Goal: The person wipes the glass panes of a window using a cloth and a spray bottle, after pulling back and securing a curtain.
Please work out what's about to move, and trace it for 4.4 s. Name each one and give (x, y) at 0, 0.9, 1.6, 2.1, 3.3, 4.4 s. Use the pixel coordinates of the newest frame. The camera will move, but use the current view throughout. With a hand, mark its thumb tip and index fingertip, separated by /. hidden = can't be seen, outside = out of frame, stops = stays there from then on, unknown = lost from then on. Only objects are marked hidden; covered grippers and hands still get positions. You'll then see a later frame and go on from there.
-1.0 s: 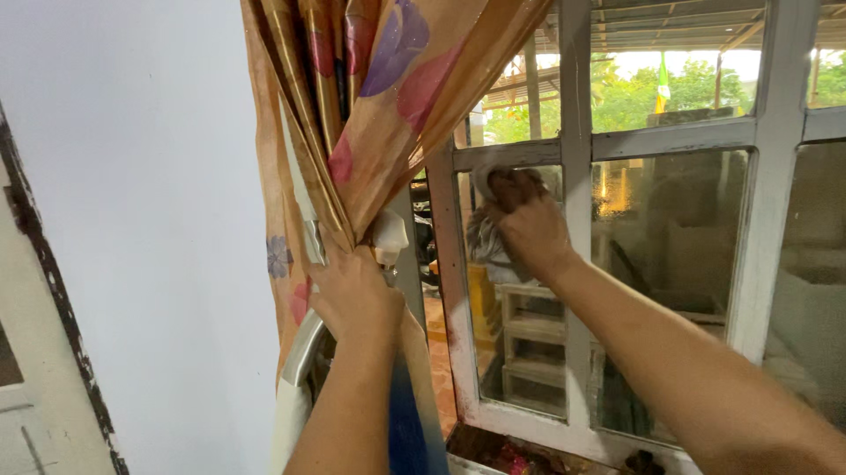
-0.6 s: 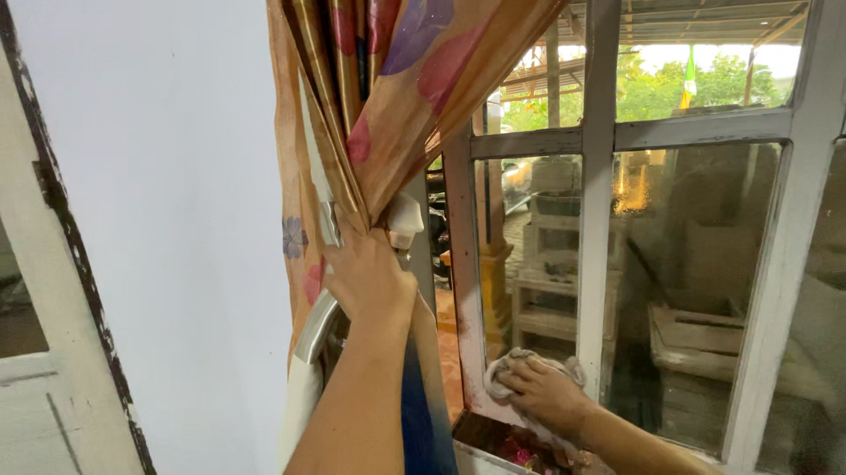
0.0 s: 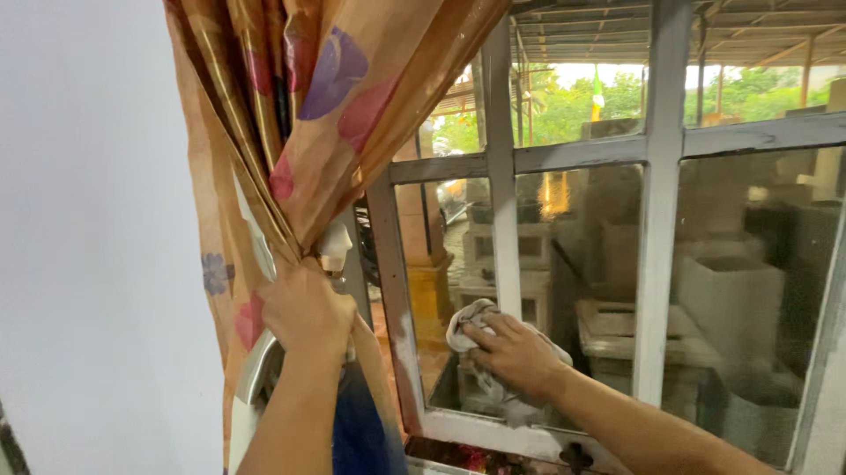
grey-white cleaning cloth: (481, 346) (532, 244) (552, 230) (584, 341) (559, 274) (575, 249)
spray bottle with floral label: (338, 290) (422, 309) (438, 297) (436, 296) (443, 300) (440, 307)
orange floral curtain: (293, 205) (379, 192) (397, 180) (403, 181) (412, 179) (413, 177)
left hand: (337, 300)/(320, 279) (426, 276)/(394, 249) (441, 251)/(416, 225) (452, 251)/(420, 222) (461, 258)/(428, 218) (460, 266)/(428, 228)
right hand: (497, 355)/(474, 336) (553, 251)/(527, 226) (577, 230)/(552, 213) (602, 343)/(583, 335) (578, 284)/(559, 266) (593, 235)/(579, 210)

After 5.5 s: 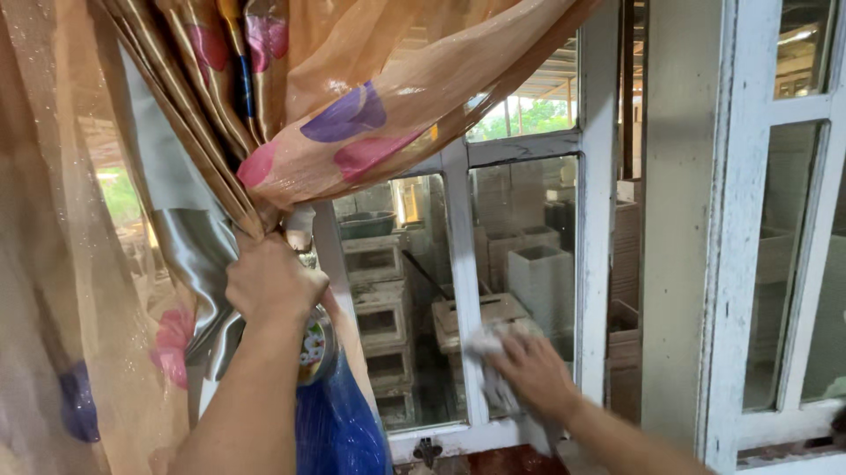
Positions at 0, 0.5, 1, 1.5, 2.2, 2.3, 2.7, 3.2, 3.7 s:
grey-white cleaning cloth: (500, 369) (536, 209) (529, 232) (523, 334) (514, 370) (526, 339) (470, 290) (541, 326) (502, 356)
spray bottle with floral label: (313, 332) (328, 318) (325, 317) (310, 302) (317, 301) (313, 301) (318, 305) (310, 312) (296, 326)
orange floral curtain: (260, 191) (276, 180) (279, 181) (266, 174) (270, 172) (267, 172) (272, 175) (264, 178) (250, 190)
left hand: (327, 267)/(286, 246) (336, 265)/(302, 237) (335, 264)/(301, 239) (329, 269)/(301, 236) (321, 257)/(301, 222) (324, 258)/(291, 233) (327, 255)/(295, 232) (320, 260)/(287, 237) (306, 278)/(281, 240)
right hand: (508, 378)/(483, 346) (549, 223)/(552, 176) (551, 235)/(534, 194) (538, 334)/(512, 297) (543, 389)/(503, 363) (541, 359)/(514, 325) (493, 273)/(478, 232) (547, 330)/(550, 299) (520, 361)/(493, 332)

